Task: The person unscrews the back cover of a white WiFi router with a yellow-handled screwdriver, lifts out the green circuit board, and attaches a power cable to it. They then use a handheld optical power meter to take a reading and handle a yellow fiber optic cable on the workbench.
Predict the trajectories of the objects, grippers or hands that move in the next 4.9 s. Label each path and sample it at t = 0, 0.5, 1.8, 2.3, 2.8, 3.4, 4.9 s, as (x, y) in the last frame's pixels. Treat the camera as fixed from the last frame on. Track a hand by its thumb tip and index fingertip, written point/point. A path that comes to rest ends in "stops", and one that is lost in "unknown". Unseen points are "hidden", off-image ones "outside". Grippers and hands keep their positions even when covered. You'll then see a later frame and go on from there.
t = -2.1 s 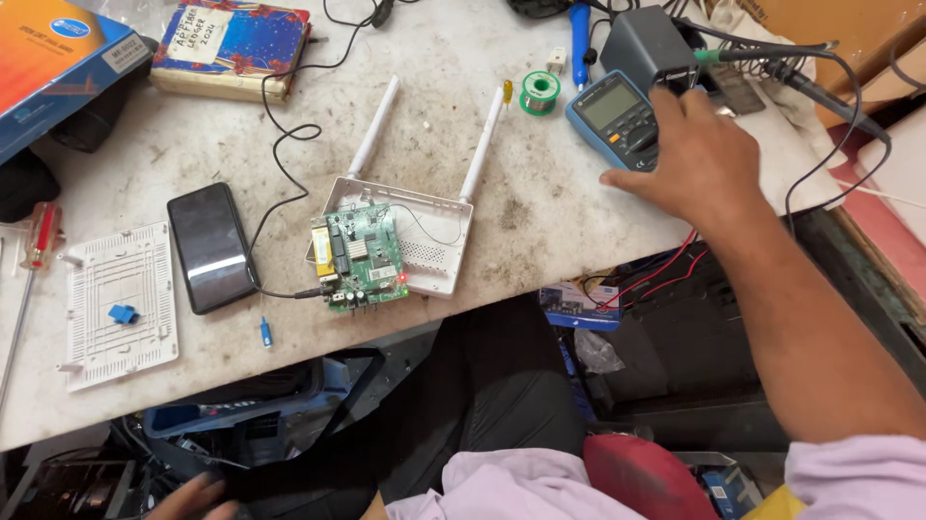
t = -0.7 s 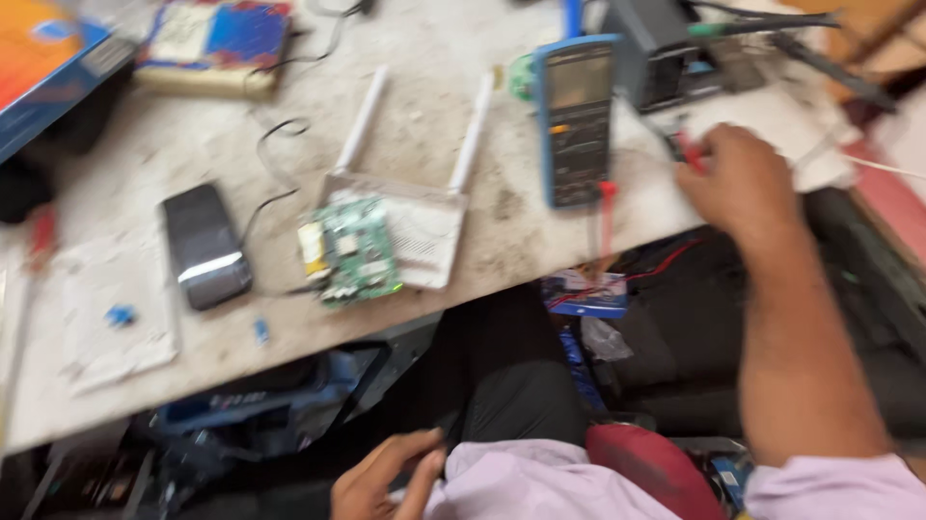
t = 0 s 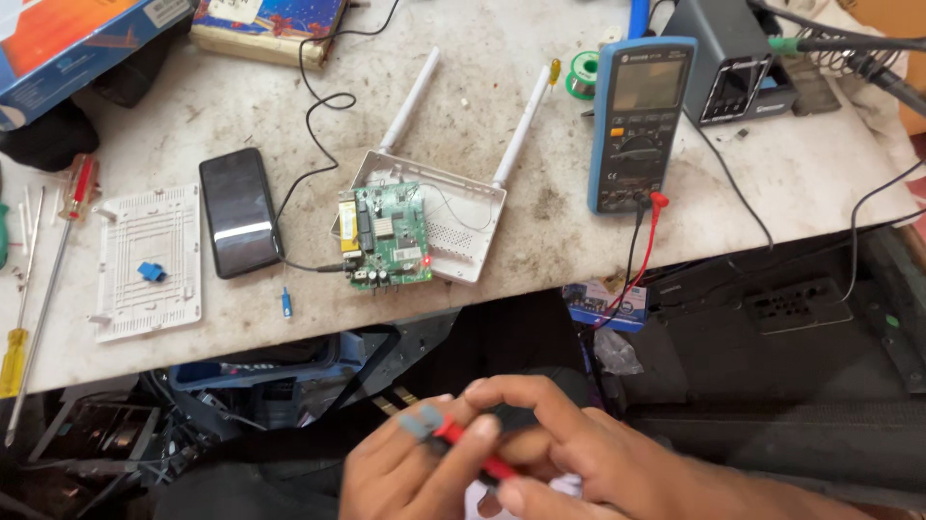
red and black test probes: (460, 441) (103, 403) outside stops
small blue fiber adapter: (150, 272) (150, 272) (151, 278) (221, 319) (227, 320) (242, 320) hidden
blue fiber pigtail connector: (287, 303) (287, 303) hidden (237, 312) (250, 311) (257, 311) hidden
left hand: (469, 445)/(479, 411) (126, 451)/(143, 399) (146, 273)/(164, 252) (218, 330)/(223, 301) (226, 331)/(224, 306) (239, 330)/(236, 309) outside
right hand: (521, 479)/(483, 399) (644, 180)/(662, 177) (282, 300)/(280, 308) (256, 315)/(238, 306) (268, 311)/(254, 308) (270, 316)/(255, 306) (329, 352)/(321, 341)

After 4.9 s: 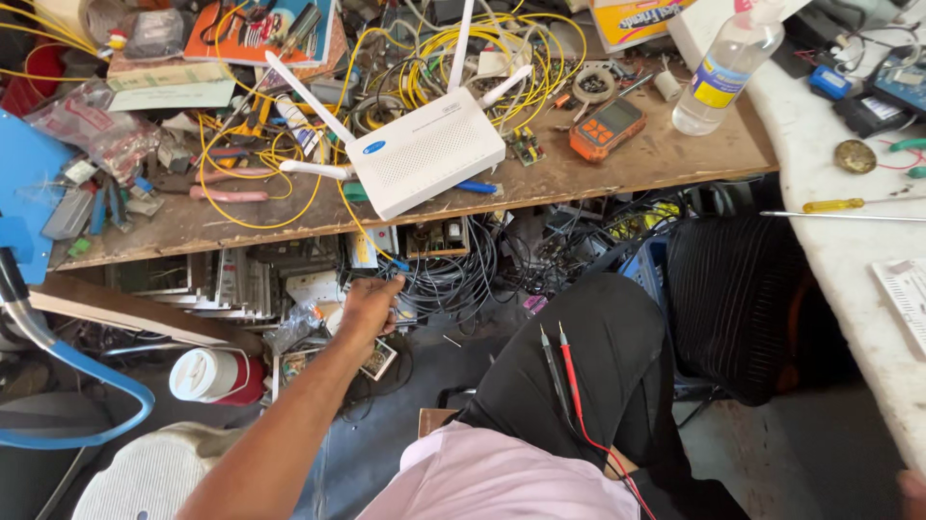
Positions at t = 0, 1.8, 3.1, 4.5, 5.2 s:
yellow fiber optic cable: (268, 217) hidden (472, 328) (423, 146) (424, 150)
right hand: (818, 450)/(839, 446) (725, 452)/(706, 427) (624, 411)/(614, 397) (657, 463)/(651, 426) (660, 463)/(648, 432)

